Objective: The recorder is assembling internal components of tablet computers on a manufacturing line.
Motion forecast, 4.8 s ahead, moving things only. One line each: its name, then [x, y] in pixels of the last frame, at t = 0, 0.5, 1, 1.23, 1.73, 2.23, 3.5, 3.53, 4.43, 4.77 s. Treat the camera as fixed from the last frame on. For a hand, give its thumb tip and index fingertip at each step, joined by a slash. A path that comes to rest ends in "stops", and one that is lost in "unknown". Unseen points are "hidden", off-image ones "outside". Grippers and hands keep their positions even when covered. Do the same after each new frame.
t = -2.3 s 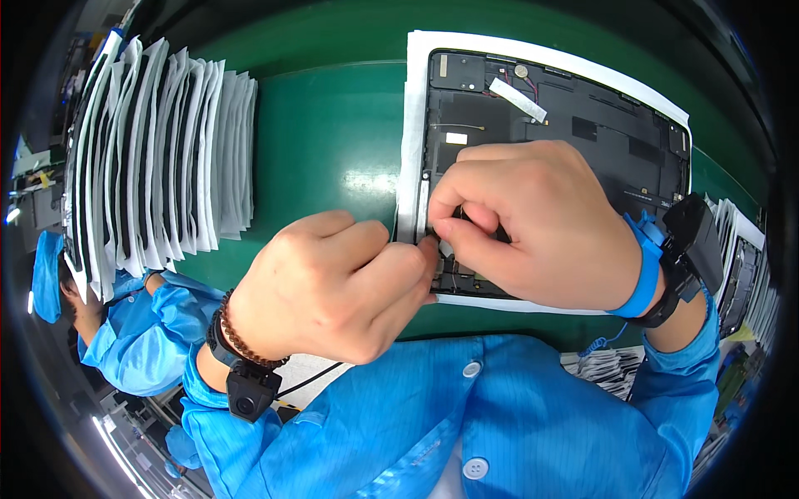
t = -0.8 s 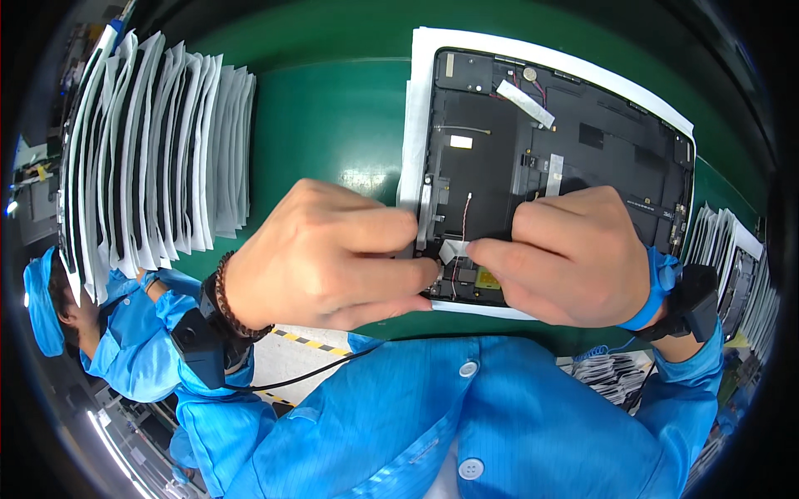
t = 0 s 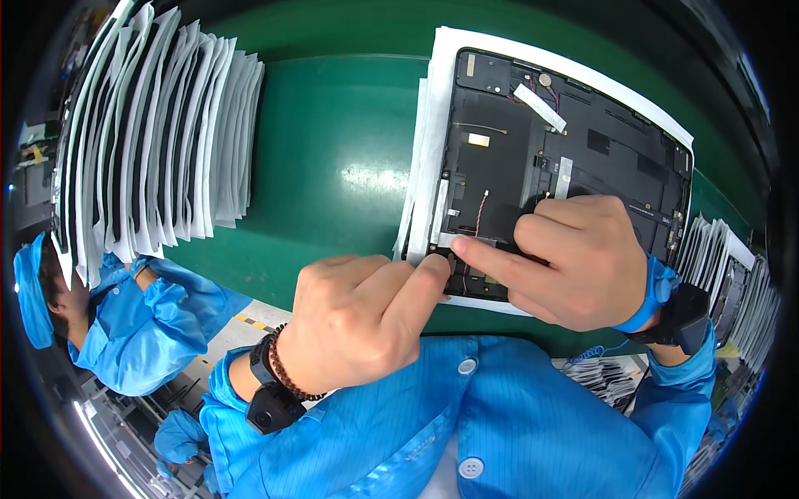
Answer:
left hand: [414, 294]/[426, 270] [414, 286]/[433, 262] [358, 255]/[358, 236] [422, 263]/[424, 232] [438, 287]/[459, 228] [422, 278]/[451, 206] [430, 282]/[449, 192] [428, 282]/[447, 191] [404, 224]/[391, 151] [410, 232]/[398, 148]
right hand: [523, 278]/[465, 243] [509, 267]/[456, 228] [620, 284]/[604, 238] [619, 270]/[621, 235] [610, 272]/[617, 242] unknown

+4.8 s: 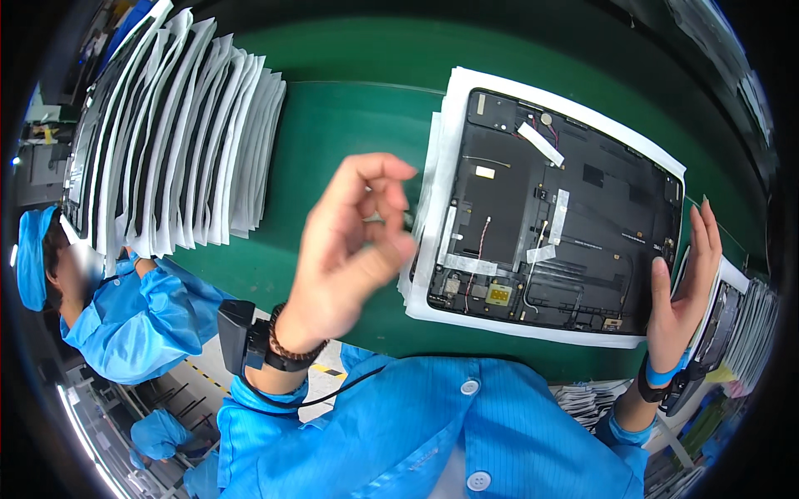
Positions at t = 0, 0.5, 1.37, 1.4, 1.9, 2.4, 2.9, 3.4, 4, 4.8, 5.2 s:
black tablet housing with white liner sheet: [562, 216] [562, 216] [555, 214] [556, 215] [549, 222] [567, 262] [568, 265] [560, 271] [456, 332] [91, 134] [104, 122]
left hand: [412, 248]/[407, 171] [426, 274]/[425, 168] [446, 105]/[430, 121] [446, 104]/[430, 117] [430, 89]/[424, 72] [422, 158]/[437, 114] [398, 198]/[449, 151] [335, 281]/[385, 215] [170, 396]/[167, 331] [61, 162]/[66, 139] [71, 157]/[77, 142]
right hand: [664, 260]/[692, 211] [646, 258]/[681, 204] [657, 248]/[666, 233] [655, 248]/[663, 234] [640, 241]/[645, 244] [689, 295]/[660, 245] [676, 316]/[670, 266] [696, 318]/[683, 264] [751, 340]/[747, 252] [120, 97]/[131, 77] [120, 100]/[157, 27]

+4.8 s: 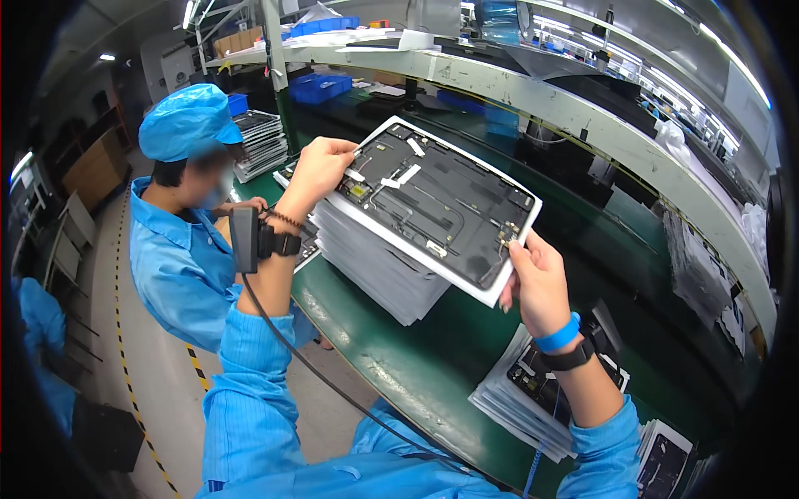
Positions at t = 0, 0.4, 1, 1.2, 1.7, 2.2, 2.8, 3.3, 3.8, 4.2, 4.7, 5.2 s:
black tablet housing with white liner sheet: [431, 202] [400, 189] [400, 192] [401, 193] [401, 192] [402, 192] stops
left hand: [350, 158]/[356, 151] [327, 154]/[332, 151] [329, 157]/[334, 156] [330, 157]/[336, 156] [332, 158]/[337, 157] [335, 155]/[334, 147] [421, 206]/[415, 173] [422, 209]/[420, 178] [403, 200]/[408, 174] [397, 197]/[404, 174] [392, 192]/[398, 168] [433, 336]/[442, 283]
right hand: [511, 241]/[496, 229] [464, 217]/[473, 198] [457, 218]/[466, 202] [454, 219]/[464, 204] [451, 219]/[471, 203] [451, 219]/[471, 202] [524, 271]/[525, 242] [637, 389]/[639, 359] [652, 429]/[663, 400] [540, 375]/[543, 362] [525, 360]/[530, 356] [524, 357]/[527, 357]

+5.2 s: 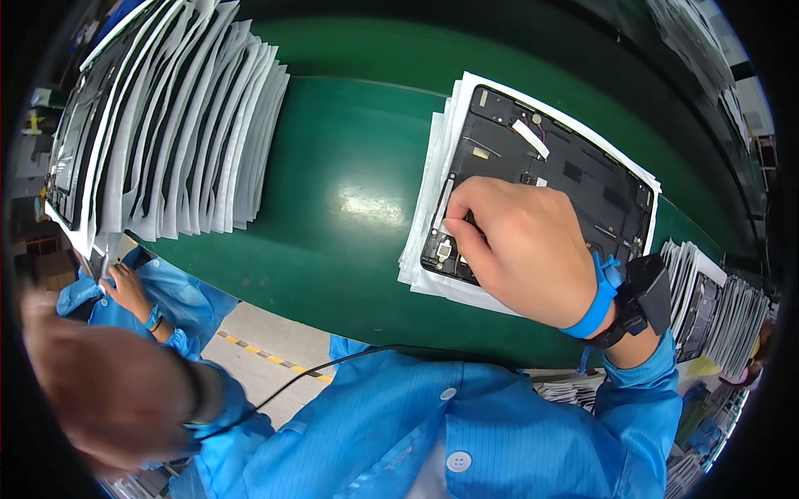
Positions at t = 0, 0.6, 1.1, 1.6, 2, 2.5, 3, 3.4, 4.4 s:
left hand: [173, 440]/[111, 355] [405, 238]/[405, 221] [422, 266]/[443, 222] [420, 259]/[440, 235] [429, 259]/[431, 220] [424, 243]/[428, 235] [421, 241]/[429, 232] [422, 241]/[430, 234] [429, 249]/[429, 230]
right hand: [458, 223]/[463, 222] [460, 236]/[471, 230] [465, 243]/[467, 233] [461, 250]/[464, 240] [466, 247]/[466, 233] [463, 244]/[466, 231] [460, 240]/[465, 229] [459, 233]/[463, 224] [473, 240]/[466, 226]

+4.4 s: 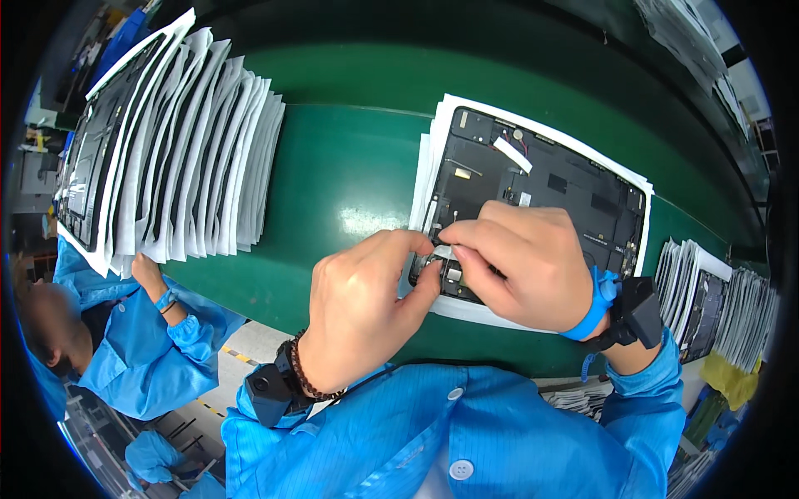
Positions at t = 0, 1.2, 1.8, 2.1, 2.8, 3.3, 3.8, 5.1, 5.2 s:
left hand: [425, 267]/[423, 248] [438, 292]/[426, 274] [437, 292]/[436, 270] [449, 300]/[457, 279] [461, 280]/[457, 270] [463, 283]/[466, 251] [468, 278]/[462, 270] [422, 307]/[434, 263] [422, 306]/[434, 262]
right hand: [467, 256]/[458, 243] [475, 268]/[453, 254] [481, 273]/[462, 256] [485, 279]/[473, 258] [492, 273]/[501, 265] [498, 268]/[501, 258] [501, 269]/[506, 259] [488, 293]/[461, 260] [488, 293]/[462, 260]

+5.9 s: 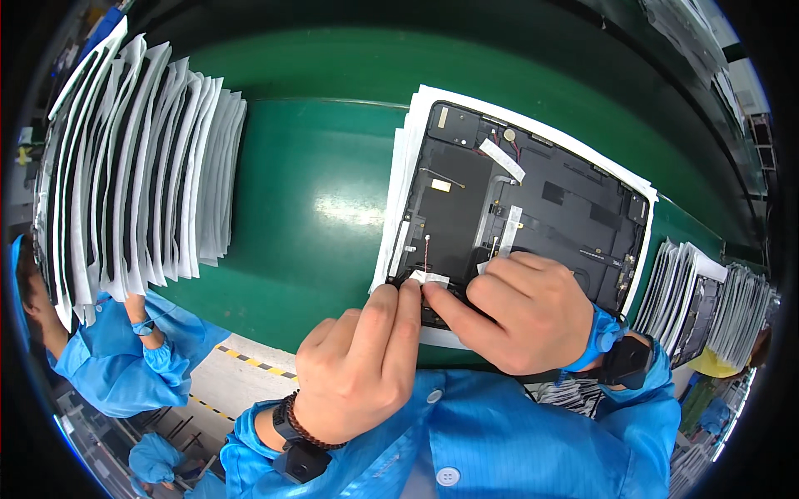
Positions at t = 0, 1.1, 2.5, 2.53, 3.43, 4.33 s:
left hand: [384, 323]/[404, 284] [382, 322]/[400, 284] [392, 324]/[407, 294] [392, 324]/[408, 295] [394, 325]/[407, 296] [396, 326]/[412, 300]
right hand: [464, 318]/[444, 287] [461, 320]/[446, 288] [425, 287]/[432, 270] [426, 286]/[433, 271] [418, 274]/[433, 271] [432, 280]/[440, 273]

